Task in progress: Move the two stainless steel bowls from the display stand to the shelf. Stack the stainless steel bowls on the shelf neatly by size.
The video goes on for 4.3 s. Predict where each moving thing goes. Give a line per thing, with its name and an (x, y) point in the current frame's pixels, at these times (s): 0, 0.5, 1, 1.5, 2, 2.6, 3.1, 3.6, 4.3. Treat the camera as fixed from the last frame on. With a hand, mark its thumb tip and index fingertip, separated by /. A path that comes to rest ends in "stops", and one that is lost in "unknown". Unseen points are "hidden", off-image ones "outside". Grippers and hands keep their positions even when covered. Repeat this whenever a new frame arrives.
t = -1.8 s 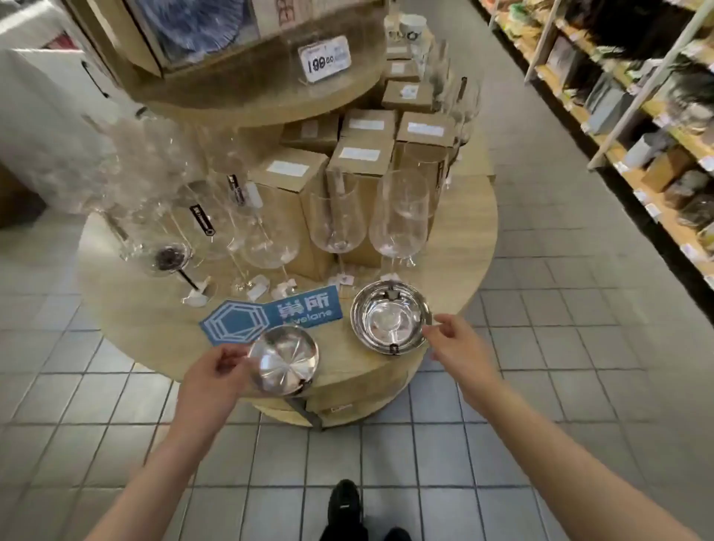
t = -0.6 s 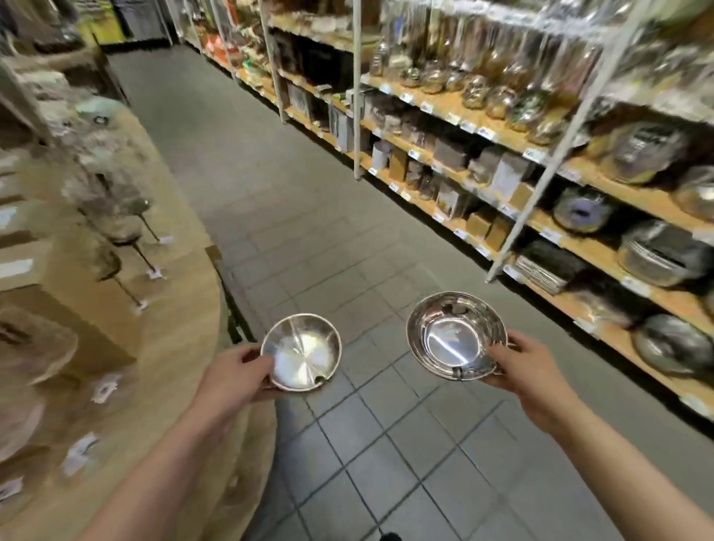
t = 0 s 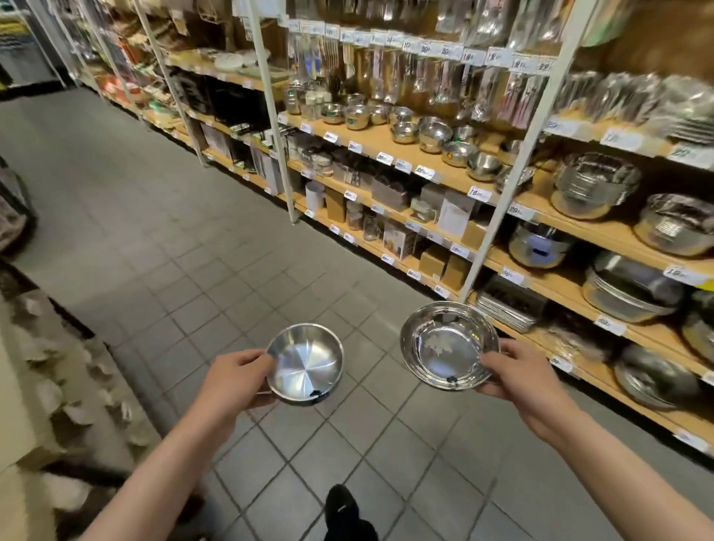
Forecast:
small brushed steel bowl: (305, 363) (332, 209) (336, 144) (348, 125) (369, 130) (372, 139) (373, 138) (374, 124) (374, 124)
polished wide-rim steel bowl: (450, 346) (424, 214) (406, 144) (398, 123) (405, 136) (407, 146) stops
left hand: (274, 362)/(287, 364) (313, 200)/(321, 201) (323, 135)/(328, 138) (336, 116)/(338, 120) (357, 121)/(363, 120) (363, 132)/(366, 131) (364, 132)/(365, 131) (371, 114)/(372, 112) (406, 123)/(407, 123)
right hand: (478, 358)/(475, 353) (441, 220)/(440, 217) (416, 148)/(416, 147) (406, 129)/(405, 129) (410, 143)/(410, 144) (414, 155)/(412, 152) (414, 154)/(416, 153) (428, 146)/(426, 145) (467, 142)/(468, 143)

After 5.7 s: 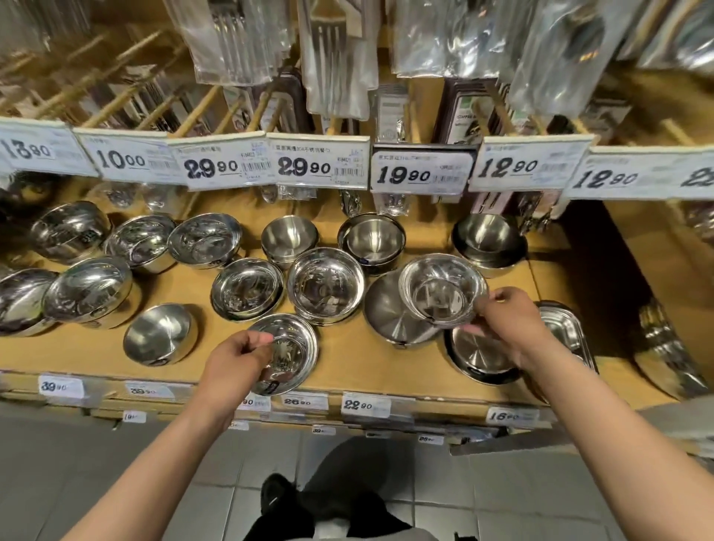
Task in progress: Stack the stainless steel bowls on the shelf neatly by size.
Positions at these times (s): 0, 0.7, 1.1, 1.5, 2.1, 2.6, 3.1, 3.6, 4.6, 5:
polished wide-rim steel bowl: (442, 290) (414, 341) (290, 352) (272, 348) (276, 348) (274, 348) (275, 348) (274, 347) (263, 344) (263, 344)
left hand: (269, 344)/(273, 341) (270, 355)/(274, 351) (177, 361)/(178, 359) (178, 360)/(182, 354) (236, 358)/(237, 349) (238, 360)/(242, 341) (237, 356)/(240, 342) (235, 354)/(239, 344) (127, 351)/(135, 343) (55, 338)/(67, 336)
right hand: (470, 304)/(478, 301) (443, 358)/(450, 336) (316, 359)/(315, 338) (297, 356)/(297, 338) (308, 357)/(316, 345) (308, 355)/(301, 343) (308, 355)/(305, 344) (298, 353)/(305, 344) (272, 345)/(269, 356) (240, 344)/(229, 357)

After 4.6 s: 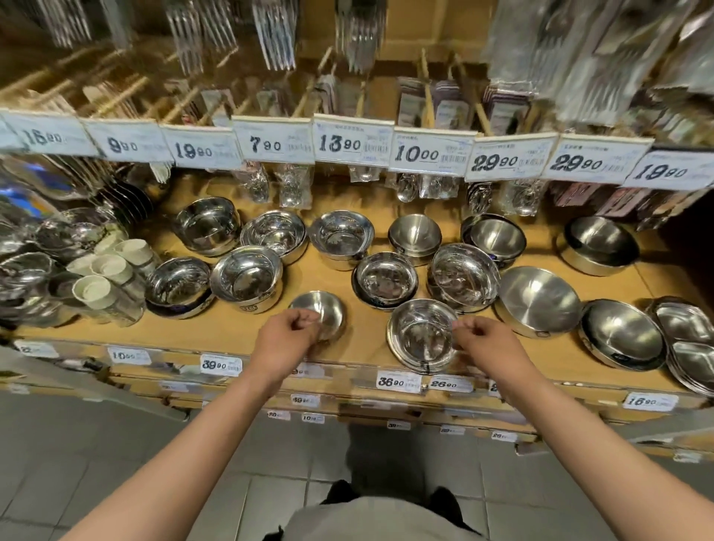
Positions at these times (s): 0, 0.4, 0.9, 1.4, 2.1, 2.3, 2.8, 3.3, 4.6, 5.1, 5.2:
polished wide-rim steel bowl: (247, 276) (247, 276) (247, 276) (248, 274) (307, 254) (328, 252) (341, 274) (355, 271) (438, 325) (424, 356) (425, 356)
polished wide-rim steel bowl: (274, 234) (274, 234) (274, 234) (274, 234) (274, 234) (274, 234) (276, 237) (268, 232) (387, 311) (420, 319) (421, 318)
left hand: (314, 329)/(321, 322) (251, 315)/(262, 313) (202, 334)/(210, 328) (114, 323)/(123, 318) (205, 252)/(207, 259) (244, 240)/(240, 249) (257, 250)/(244, 254) (257, 229)/(244, 235) (352, 313)/(359, 314) (384, 318)/(394, 315) (385, 318)/(395, 315)
right hand: (450, 326)/(447, 335) (422, 324)/(413, 336) (361, 306)/(350, 312) (267, 259)/(278, 265) (333, 266)/(333, 257) (353, 270)/(346, 259) (362, 297)/(368, 289) (373, 293)/(381, 286) (458, 334)/(458, 325) (455, 339)/(463, 334) (456, 343)/(462, 336)

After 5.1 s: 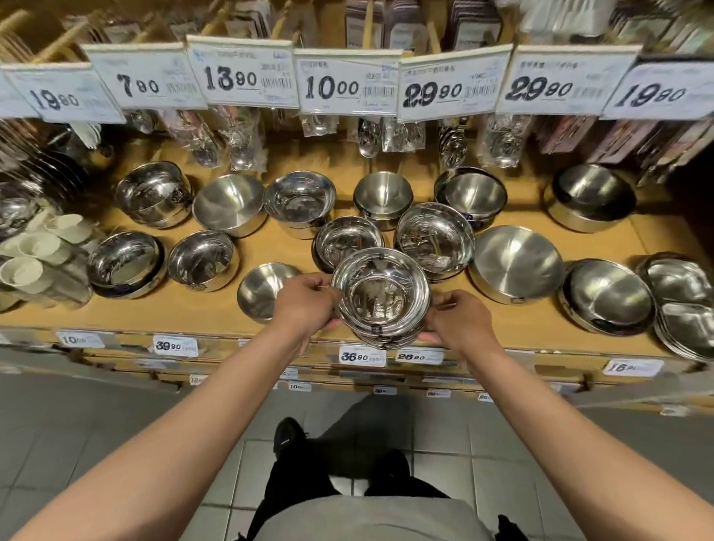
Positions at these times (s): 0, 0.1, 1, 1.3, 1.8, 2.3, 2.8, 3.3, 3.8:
left hand: (339, 292)/(349, 289) (341, 292)/(351, 288) (353, 293)/(349, 291) (341, 292)/(350, 297) (345, 296)/(350, 298) (346, 296)/(349, 295) (346, 296)/(350, 292) (346, 297)/(347, 285) (337, 297)/(328, 285)
right hand: (420, 311)/(428, 306) (422, 316)/(428, 308) (424, 315)/(432, 312) (422, 314)/(426, 308) (420, 306)/(424, 297) (418, 310)/(425, 295) (419, 308)/(409, 301) (417, 300)/(414, 288) (416, 302)/(416, 288)

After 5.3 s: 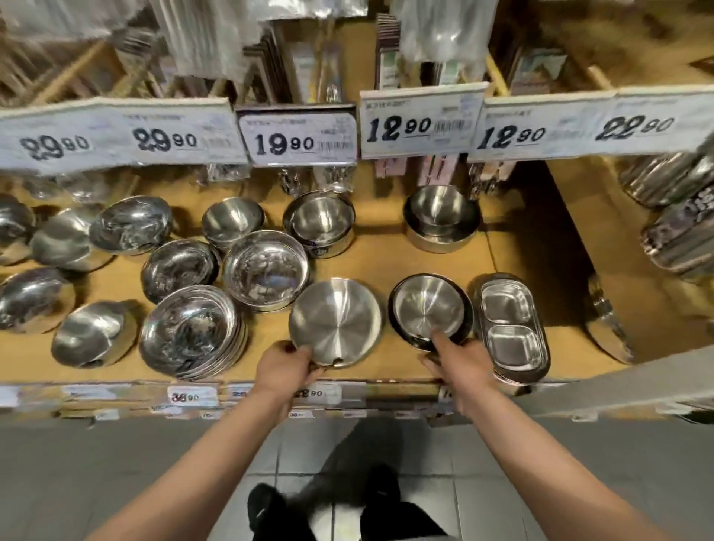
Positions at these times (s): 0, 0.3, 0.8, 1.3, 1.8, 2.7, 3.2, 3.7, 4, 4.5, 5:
medium brushed steel bowl: (430, 307) (432, 316) (441, 332) (415, 324) (430, 319) (430, 335) stops
polished wide-rim steel bowl: (398, 317) (398, 317) (398, 317) (366, 319) (256, 329) (162, 341) (68, 317) (133, 326) (150, 321) (177, 318) (182, 321)
left hand: (309, 349)/(312, 351) (301, 349)/(301, 351) (332, 335)/(339, 332) (352, 335)/(369, 330) (223, 359)/(231, 343) (126, 375)/(136, 362) (16, 348)/(28, 341) (82, 344)/(90, 338) (104, 349)/(117, 315) (129, 313)/(143, 319) (138, 321)/(148, 306)
right hand: (432, 329)/(432, 334) (429, 327)/(432, 335) (447, 350)/(457, 343) (443, 345)/(434, 337) (440, 331)/(443, 329) (432, 342)/(461, 345) (212, 308)/(230, 293) (158, 321)/(181, 305) (209, 313)/(212, 304) (208, 322)/(215, 296) (218, 330)/(231, 299)

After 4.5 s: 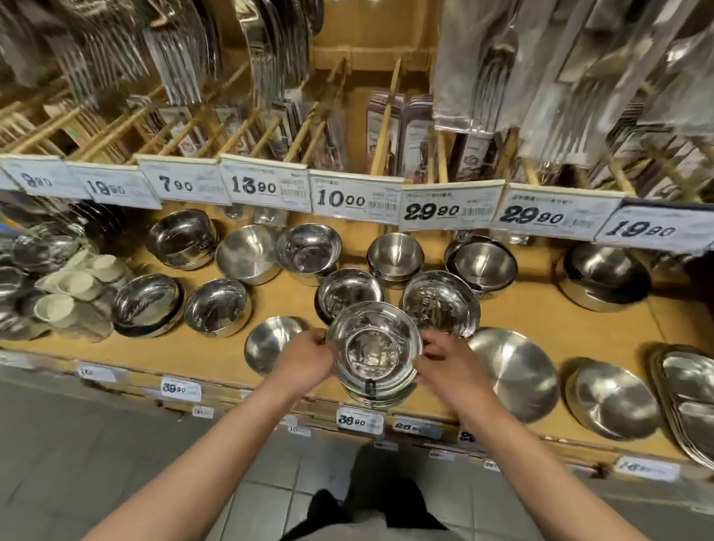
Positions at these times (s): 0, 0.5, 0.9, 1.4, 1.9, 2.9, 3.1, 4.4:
polished wide-rim steel bowl: (308, 249) (308, 249) (308, 249) (308, 249) (308, 248) (379, 337) (382, 345) (384, 350)
left hand: (339, 337)/(342, 343) (339, 345)/(340, 330) (342, 348)/(341, 331) (333, 330)/(329, 322) (298, 260)/(291, 272) (344, 325)/(350, 319) (345, 328)/(348, 332) (349, 360)/(337, 343)
right hand: (409, 357)/(410, 331) (413, 364)/(414, 334) (419, 368)/(413, 350) (417, 355)/(425, 348) (423, 330)/(416, 319) (418, 342)/(416, 317) (421, 344)/(424, 321) (421, 359)/(423, 334)

